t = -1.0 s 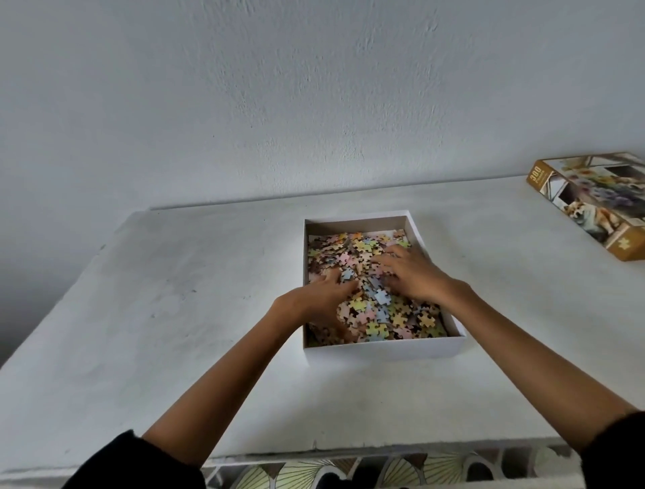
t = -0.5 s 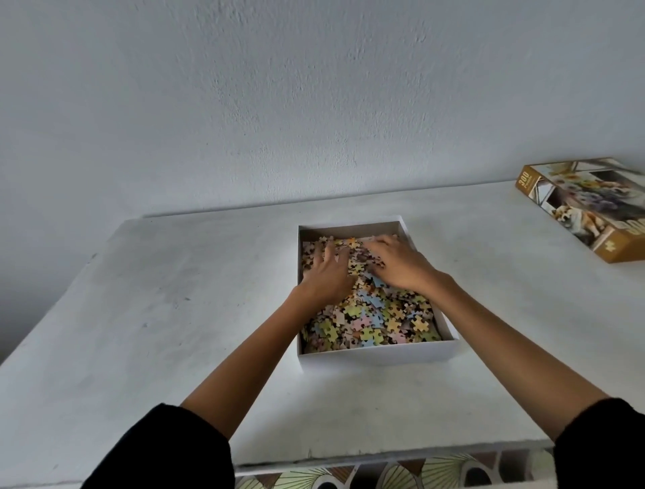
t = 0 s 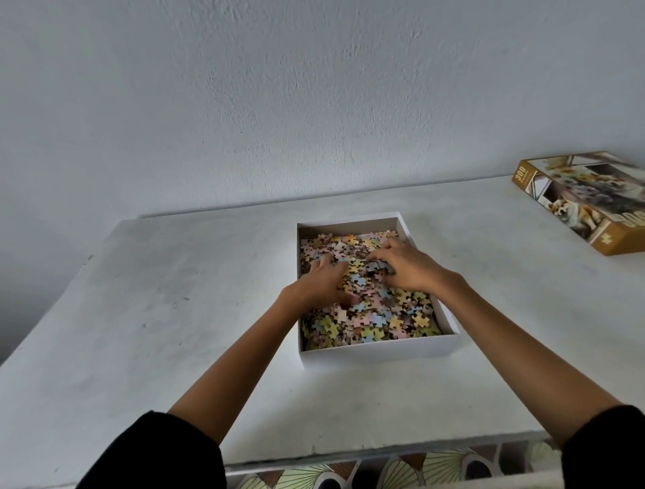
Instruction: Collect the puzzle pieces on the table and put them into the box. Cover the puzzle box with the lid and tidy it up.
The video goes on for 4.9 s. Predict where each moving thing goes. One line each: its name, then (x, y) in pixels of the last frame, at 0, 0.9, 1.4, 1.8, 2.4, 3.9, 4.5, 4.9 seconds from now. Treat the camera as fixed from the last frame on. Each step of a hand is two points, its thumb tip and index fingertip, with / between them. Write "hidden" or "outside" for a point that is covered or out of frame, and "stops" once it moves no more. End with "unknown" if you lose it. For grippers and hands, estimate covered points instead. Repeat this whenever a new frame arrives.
orange puzzle box lid with dog picture: (587, 198) (587, 198) (587, 198) (582, 205) (536, 190) (353, 245) (353, 246) (353, 257)
left hand: (358, 299)/(348, 259) (406, 206)/(403, 195) (599, 180)/(591, 170) (628, 206)/(589, 189) (559, 193)/(534, 176) (334, 266)/(318, 242) (332, 271)/(319, 249) (333, 275)/(317, 253)
right hand: (378, 281)/(364, 252) (437, 200)/(432, 185) (636, 177)/(628, 161) outside (615, 192)/(612, 168) (384, 273)/(394, 235) (387, 273)/(396, 235) (380, 275)/(391, 245)

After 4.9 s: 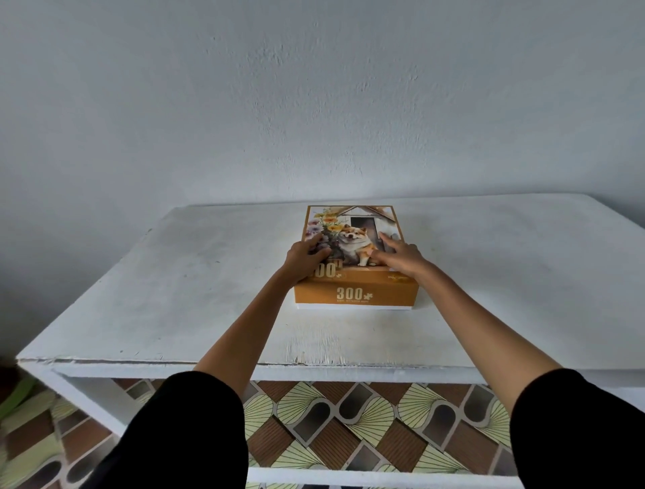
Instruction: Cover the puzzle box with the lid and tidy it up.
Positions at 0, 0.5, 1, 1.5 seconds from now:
orange puzzle box lid with dog picture: (354, 248) (353, 252) (354, 233) (352, 206)
left hand: (329, 247)/(321, 233) (335, 256)/(331, 243) (341, 239)/(335, 227) (341, 212)/(335, 203)
right hand: (365, 250)/(379, 232) (364, 262)/(365, 248) (366, 242)/(366, 231) (361, 214)/(362, 207)

